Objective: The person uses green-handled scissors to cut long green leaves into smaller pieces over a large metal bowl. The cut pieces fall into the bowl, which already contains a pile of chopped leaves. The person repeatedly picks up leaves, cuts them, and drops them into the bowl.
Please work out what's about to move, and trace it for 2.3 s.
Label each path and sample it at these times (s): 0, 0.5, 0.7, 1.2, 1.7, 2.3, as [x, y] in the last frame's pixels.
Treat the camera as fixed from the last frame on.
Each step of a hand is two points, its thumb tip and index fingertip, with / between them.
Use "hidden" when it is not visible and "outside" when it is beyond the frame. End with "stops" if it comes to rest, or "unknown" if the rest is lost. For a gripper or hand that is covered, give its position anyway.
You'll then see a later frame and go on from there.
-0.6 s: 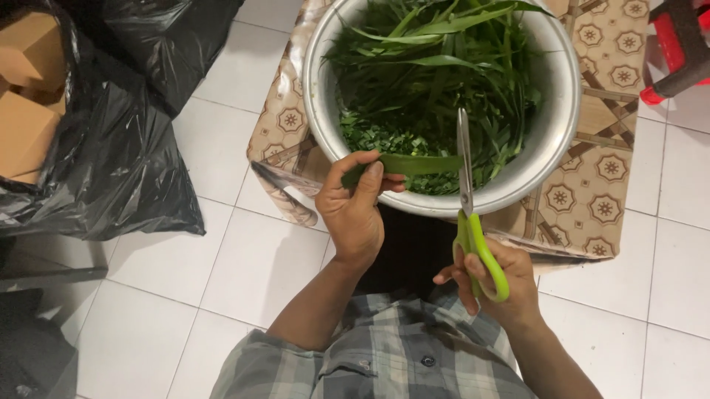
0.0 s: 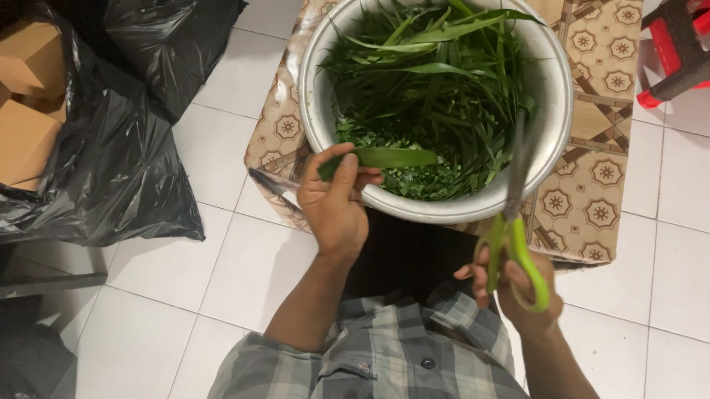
green-handled scissors: [511, 215] [471, 244] [468, 244] [464, 231] [626, 213] [548, 220]
long green leaf strip: [379, 157] [395, 167] [397, 174] [405, 182] [275, 133] [292, 136]
left hand: [352, 158]/[350, 148] [365, 173]/[361, 162] [367, 179]/[364, 166] [380, 187]/[378, 175] [260, 144]/[258, 138] [273, 146]/[274, 138]
right hand: [505, 268]/[480, 264] [486, 311]/[455, 297] [482, 309]/[451, 297] [467, 290]/[451, 290] [600, 251]/[567, 250] [533, 268]/[509, 258]

